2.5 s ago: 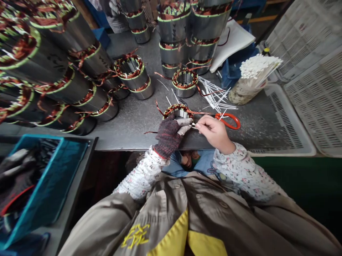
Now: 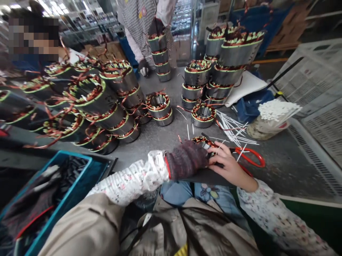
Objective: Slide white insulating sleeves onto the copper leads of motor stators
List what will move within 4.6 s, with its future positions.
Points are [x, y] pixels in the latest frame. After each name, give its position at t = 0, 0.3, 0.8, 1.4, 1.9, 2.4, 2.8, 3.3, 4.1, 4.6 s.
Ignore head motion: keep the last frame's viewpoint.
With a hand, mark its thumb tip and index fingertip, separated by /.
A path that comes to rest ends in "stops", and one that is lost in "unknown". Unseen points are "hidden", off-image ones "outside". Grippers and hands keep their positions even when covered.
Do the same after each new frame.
copper-wound motor stator: [202, 149] [205, 151] [209, 151] [206, 151] [206, 152] [207, 152] [207, 153] [207, 154] [214, 157] [217, 158]
white insulating sleeve: hidden hidden [271, 120] [238, 158] [231, 161] [224, 168] [223, 166] [220, 167] [232, 158] hidden
left hand: [206, 159]/[204, 162] [205, 170]/[210, 167] [216, 165]/[221, 160] [220, 167]/[215, 159] [217, 165]/[215, 145] [220, 166]/[215, 145] [217, 162]/[221, 159] [217, 165]/[223, 160] [214, 170]/[219, 163] [211, 169]/[218, 168]
right hand: [208, 163]/[208, 166] [220, 160]/[219, 161] [274, 122]/[271, 123] [252, 175]/[247, 174] [242, 180]/[238, 183] [231, 174]/[228, 181] [228, 167]/[222, 171] [224, 168]/[229, 179] [231, 162]/[227, 163] [240, 162]/[236, 160]

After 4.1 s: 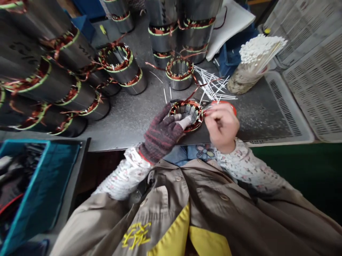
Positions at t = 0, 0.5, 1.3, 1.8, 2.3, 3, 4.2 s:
copper-wound motor stator: [186, 117] [190, 116] [178, 114] [177, 114] [177, 114] [176, 113] [178, 116]
white insulating sleeve: hidden hidden [267, 67] [227, 109] [199, 132] [191, 125] [179, 107]
left hand: [187, 130]/[191, 122] [182, 129]/[190, 127] [188, 126]/[187, 123] [188, 127]/[186, 121] [188, 127]/[185, 108] [185, 122]/[188, 120] [193, 130]/[185, 128]
right hand: [201, 116]/[199, 120] [213, 117]/[209, 116] [255, 69]/[255, 68] [232, 114]/[227, 116] [214, 145]/[212, 149] [195, 124]/[193, 128] [191, 95]/[194, 108]

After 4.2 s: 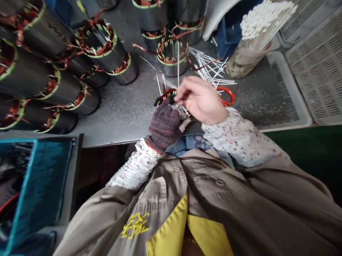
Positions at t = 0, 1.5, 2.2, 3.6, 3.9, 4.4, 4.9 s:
copper-wound motor stator: [172, 105] [172, 107] [174, 109] [74, 10] stops
copper-wound motor stator: [173, 57] [173, 57] [173, 57] [172, 59] [167, 87] [165, 101] [163, 100]
red-handled scissors: [222, 95] [215, 115] [214, 104] [216, 93] [219, 93] stops
white insulating sleeve: hidden hidden hidden hidden [266, 48] [206, 100] [185, 110]
left hand: [189, 120]/[180, 119] [184, 125]/[177, 115] [185, 129]/[175, 120] [183, 72]/[177, 70] [180, 101]/[175, 93] [178, 112]/[175, 101] [179, 108]/[168, 84]
right hand: [185, 79]/[189, 95] [207, 112]/[204, 99] [210, 110]/[210, 93] [222, 98]/[218, 97] [258, 53]/[259, 48] [212, 119]/[207, 122] [191, 113]/[187, 118]

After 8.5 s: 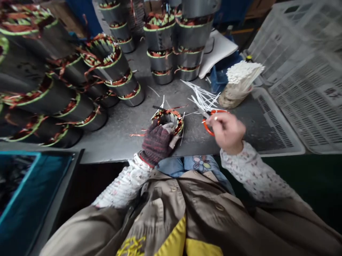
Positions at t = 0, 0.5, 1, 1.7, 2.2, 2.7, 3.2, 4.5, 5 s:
copper-wound motor stator: [169, 124] [167, 124] [166, 125] [165, 124] [166, 124] [171, 128] [177, 126] [168, 124] [168, 125]
white insulating sleeve: [206, 112] [187, 140] [181, 135] [177, 131] [181, 133] [162, 115] hidden hidden hidden
left hand: [178, 137]/[175, 133] [179, 137]/[173, 117] [177, 134]/[170, 115] [175, 134]/[177, 128] [175, 135]/[175, 130] [182, 140]/[184, 135] [168, 137]/[173, 136] [178, 137]/[175, 121] [178, 137]/[175, 120]
right hand: [213, 121]/[209, 120] [196, 152]/[192, 154] [184, 133]/[184, 138] [178, 132]/[181, 136] [184, 139]/[185, 149] [180, 110]/[178, 120] [190, 131]/[187, 131] [197, 146]/[197, 155] [197, 144]/[198, 153]

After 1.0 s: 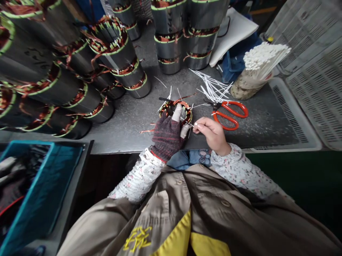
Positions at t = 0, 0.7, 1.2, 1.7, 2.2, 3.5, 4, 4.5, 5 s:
copper-wound motor stator: [176, 115] [175, 114] [175, 114] [181, 119] [187, 117] [177, 115] stops
white insulating sleeve: [192, 126] [187, 122] [194, 123] [172, 104] hidden hidden hidden hidden hidden
white insulating sleeve: hidden hidden hidden hidden hidden [198, 133] [198, 133] [191, 126] [190, 125]
left hand: [187, 125]/[180, 104] [185, 125]/[187, 118] [185, 126]/[185, 120] [192, 132]/[194, 126] [178, 128]/[182, 128] [187, 129]/[186, 111] [188, 128]/[186, 110] [186, 126]/[186, 118] [187, 124]/[187, 122]
right hand: [196, 123]/[194, 130] [188, 123]/[191, 128] [198, 129]/[197, 140] [193, 97]/[189, 109] [201, 122]/[197, 122] [209, 138]/[209, 147] [209, 135]/[209, 145] [191, 124]/[191, 129] [190, 123]/[195, 130]

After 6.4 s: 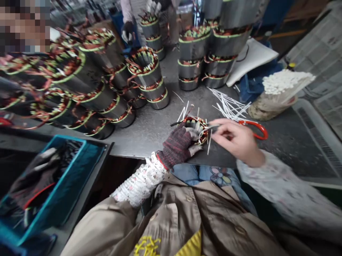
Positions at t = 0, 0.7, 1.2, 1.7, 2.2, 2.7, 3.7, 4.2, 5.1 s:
copper-wound motor stator: [194, 132] [189, 133] [188, 132] [190, 132] [189, 131] [184, 134] [137, 47] stops
red-handled scissors: [247, 129] [226, 136] [228, 143] [224, 149] [227, 152] [223, 140] stops
stack of motor stators: [94, 92] [94, 92] [94, 92] [94, 92] [94, 92] [94, 92] [94, 92] [99, 95] [75, 89]
left hand: [202, 147]/[197, 138] [195, 152]/[192, 138] [196, 151]/[192, 137] [197, 153]/[193, 138] [196, 155]/[192, 137] [198, 152]/[188, 144] [151, 61]/[141, 52] [123, 105]/[126, 107] [120, 114]/[115, 112]
right hand: [211, 132]/[216, 134] [214, 133]/[212, 121] [224, 139]/[220, 130] [219, 143]/[215, 135] [218, 142]/[215, 133] [214, 144]/[212, 138] [213, 146]/[211, 143] [213, 148]/[214, 143] [181, 99]/[181, 102]

